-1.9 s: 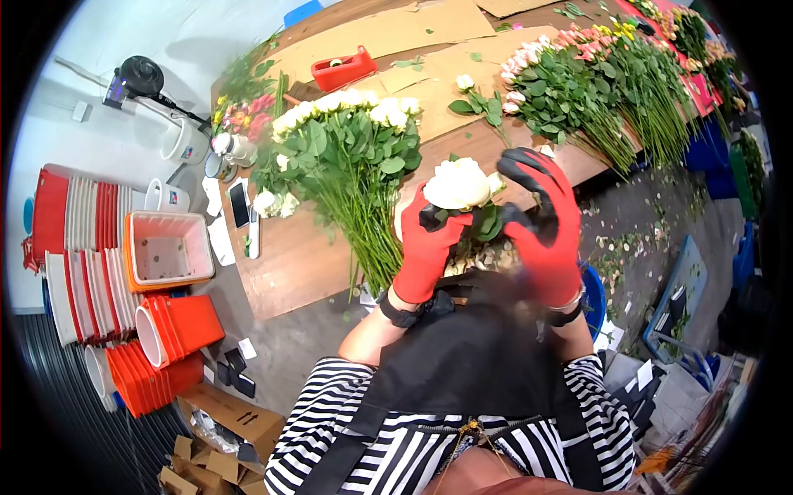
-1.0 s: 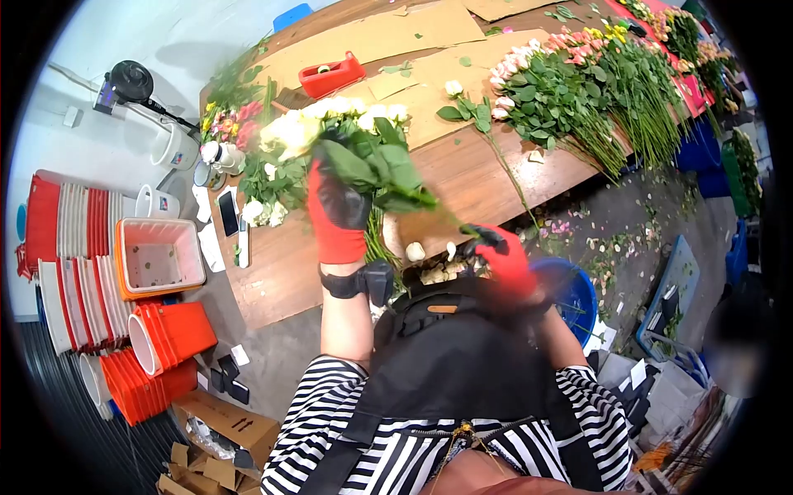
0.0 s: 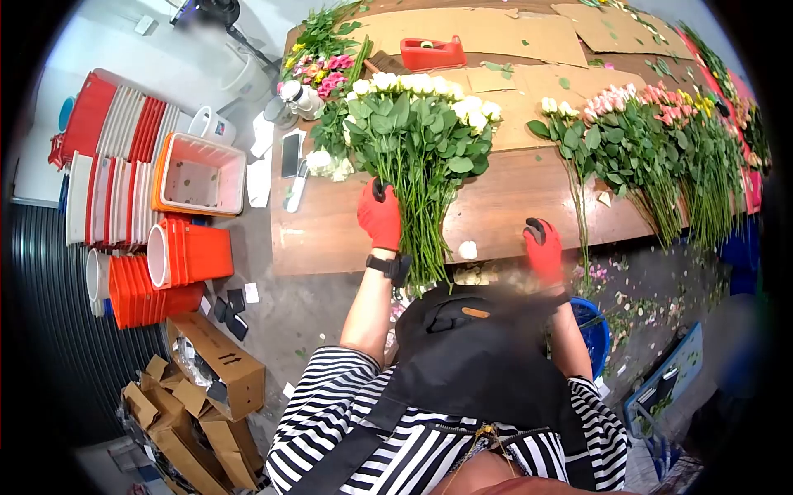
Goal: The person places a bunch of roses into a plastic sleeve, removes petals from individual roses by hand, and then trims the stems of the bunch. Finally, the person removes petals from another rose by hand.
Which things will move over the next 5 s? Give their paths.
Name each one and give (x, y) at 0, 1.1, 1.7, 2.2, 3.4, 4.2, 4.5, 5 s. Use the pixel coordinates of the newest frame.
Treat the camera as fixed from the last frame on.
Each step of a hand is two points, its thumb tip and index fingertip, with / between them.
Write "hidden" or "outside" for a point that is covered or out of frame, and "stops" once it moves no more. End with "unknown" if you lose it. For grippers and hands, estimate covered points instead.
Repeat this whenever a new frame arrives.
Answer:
white rose with leafy stem: hidden (494, 203) (529, 260) (534, 249) (536, 238) (527, 233) (530, 237) (521, 235)
left hand: (392, 188)/(380, 181) (472, 209)/(475, 181) (508, 265)/(510, 228) (512, 257)/(518, 227) (525, 253)/(521, 227) (521, 249)/(513, 226) (518, 251)/(511, 224) (520, 248)/(509, 217)
right hand: (526, 233)/(532, 221) (515, 270)/(513, 251) (550, 262)/(568, 223) (615, 262)/(602, 231) (556, 258)/(578, 231) (575, 249)/(582, 221) (561, 265)/(580, 224) (609, 266)/(593, 238)

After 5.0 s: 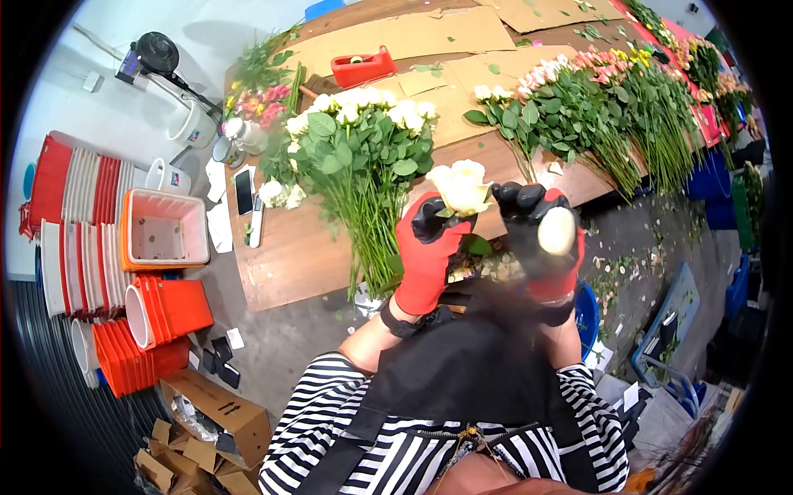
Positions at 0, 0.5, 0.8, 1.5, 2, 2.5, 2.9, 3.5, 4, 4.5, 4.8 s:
white rose with leafy stem: (465, 210) (477, 213) (473, 199) (416, 182) (428, 121) (517, 127) (510, 128) hidden hidden hidden hidden
white rose with leafy stem: hidden hidden hidden hidden hidden hidden hidden (466, 152) (470, 207) (476, 211) (484, 215)
left hand: (466, 223)/(449, 196) (473, 226)/(453, 208) (469, 218)/(457, 190) (392, 181)/(398, 160) (373, 152)/(375, 133) (362, 208)/(335, 202) (350, 201)/(335, 198) (439, 232)/(422, 201) (455, 219)/(447, 183) (468, 231)/(450, 204) (464, 229)/(460, 210)
right hand: (560, 216)/(536, 195) (491, 229)/(508, 208) (511, 262)/(525, 238) (514, 255)/(511, 212) (519, 218)/(517, 195) (540, 188)/(551, 176) (504, 222)/(509, 211) (446, 193)/(451, 171) (470, 250)/(473, 228) (504, 239)/(533, 188) (507, 228)/(521, 199)

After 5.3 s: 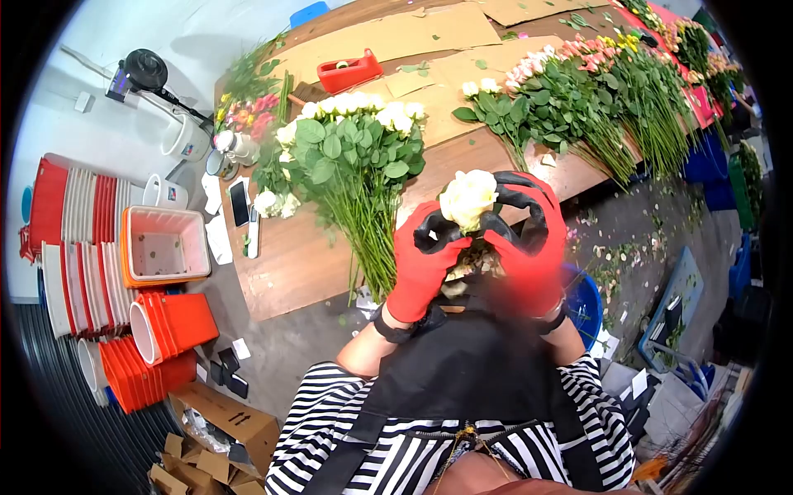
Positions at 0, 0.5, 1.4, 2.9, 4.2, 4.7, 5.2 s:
white rose with leafy stem: (470, 217) (450, 205) (455, 209) (472, 209) (461, 210) (369, 174) (463, 132)
left hand: (468, 237)/(452, 207) (444, 221)/(442, 197) (449, 215)/(432, 197) (456, 230)/(446, 200) (458, 222)/(434, 199) (326, 160)/(335, 141) (470, 238)/(458, 221)
right hand: (486, 228)/(504, 187) (512, 260)/(514, 213) (509, 215)/(515, 182) (500, 205)/(509, 171) (480, 231)/(493, 208) (465, 267)/(465, 216) (501, 198)/(499, 184)

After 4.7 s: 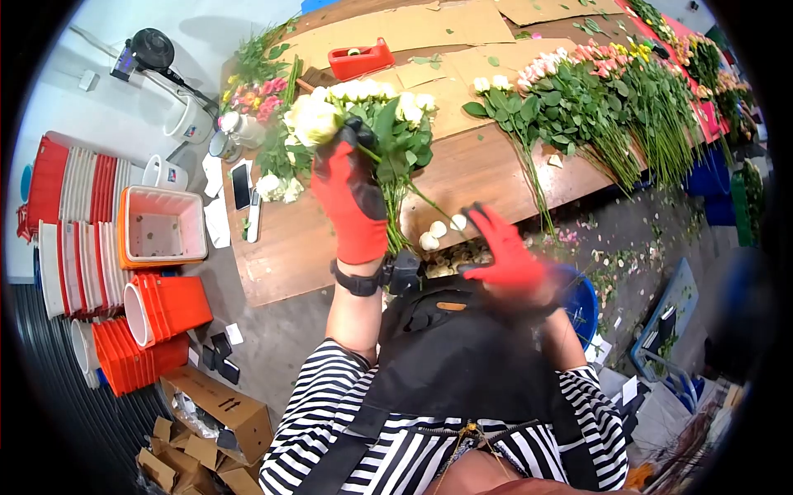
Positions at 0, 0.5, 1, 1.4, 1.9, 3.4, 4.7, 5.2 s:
white rose with leafy stem: (382, 161) (473, 125) (453, 136) stops
white rose with leafy stem: hidden hidden hidden (346, 134) (451, 149) (486, 231) (477, 219) (486, 218)
left hand: (342, 142)/(351, 124) (475, 233)/(463, 215) (359, 194)/(342, 191) (366, 194)/(351, 185) (391, 192)/(379, 171) (478, 230)/(476, 201) (472, 221)/(473, 195) (460, 219)/(451, 188)
right hand: (472, 260)/(476, 209) (508, 194)/(507, 180) (476, 208)/(483, 196) (443, 196)/(445, 178) (462, 204)/(463, 179) (526, 223)/(536, 175) (566, 212)/(551, 193) (513, 213)/(527, 172)

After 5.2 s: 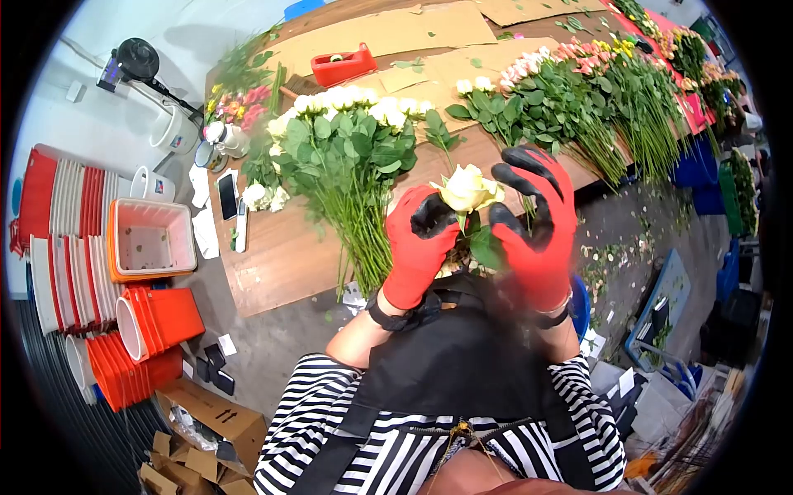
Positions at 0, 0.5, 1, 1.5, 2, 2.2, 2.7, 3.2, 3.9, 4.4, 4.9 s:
white rose with leafy stem: (471, 220) (465, 215) (464, 215) (467, 219) (443, 203) (425, 211) (422, 144) (444, 147) stops
white rose with leafy stem: hidden hidden hidden hidden hidden hidden hidden hidden (421, 120) (433, 185) (444, 194)
left hand: (445, 222)/(434, 192) (450, 222)/(433, 191) (456, 225)/(444, 204) (459, 223)/(444, 202) (446, 213)/(444, 189) (397, 196)/(390, 174) (360, 185)/(347, 168) (344, 212)/(323, 204) (430, 221)/(420, 195) (415, 180)/(416, 163) (429, 207)/(433, 190)
right hand: (497, 215)/(509, 174) (528, 220)/(517, 200) (478, 226)/(494, 207) (490, 214)/(501, 183) (464, 265)/(476, 239) (483, 261)/(488, 207) (489, 211)/(486, 193) (477, 206)/(488, 188) (426, 177)/(429, 151) (469, 244)/(468, 222) (472, 248)/(471, 227)

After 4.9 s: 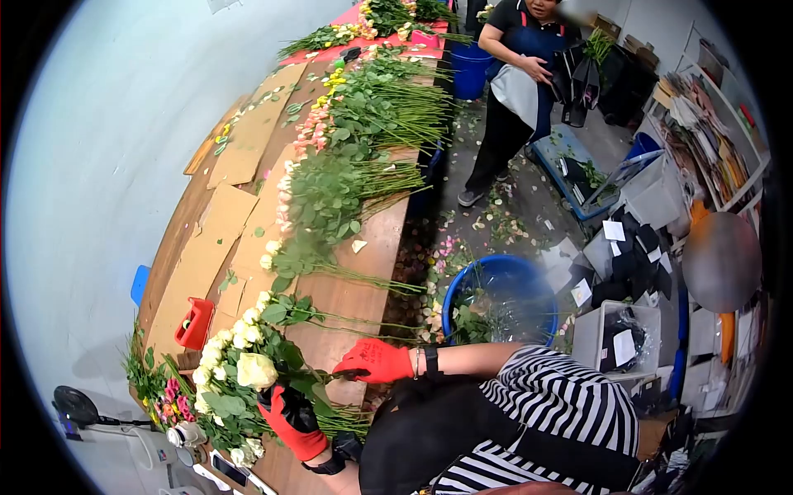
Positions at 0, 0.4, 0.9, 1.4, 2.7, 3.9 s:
white rose with leafy stem: (295, 377) (297, 381) (320, 380) (328, 369) (322, 376) (307, 387)
left hand: (293, 396)/(283, 387) (303, 396)/(285, 384) (302, 389)/(284, 379) (333, 380)/(311, 369) (315, 391)/(302, 377) (296, 394)/(281, 377)
right hand: (353, 378)/(335, 371) (356, 384)/(338, 375) (336, 368)/(313, 324) (324, 384)/(301, 340) (325, 354)/(303, 348) (318, 344)/(299, 331)

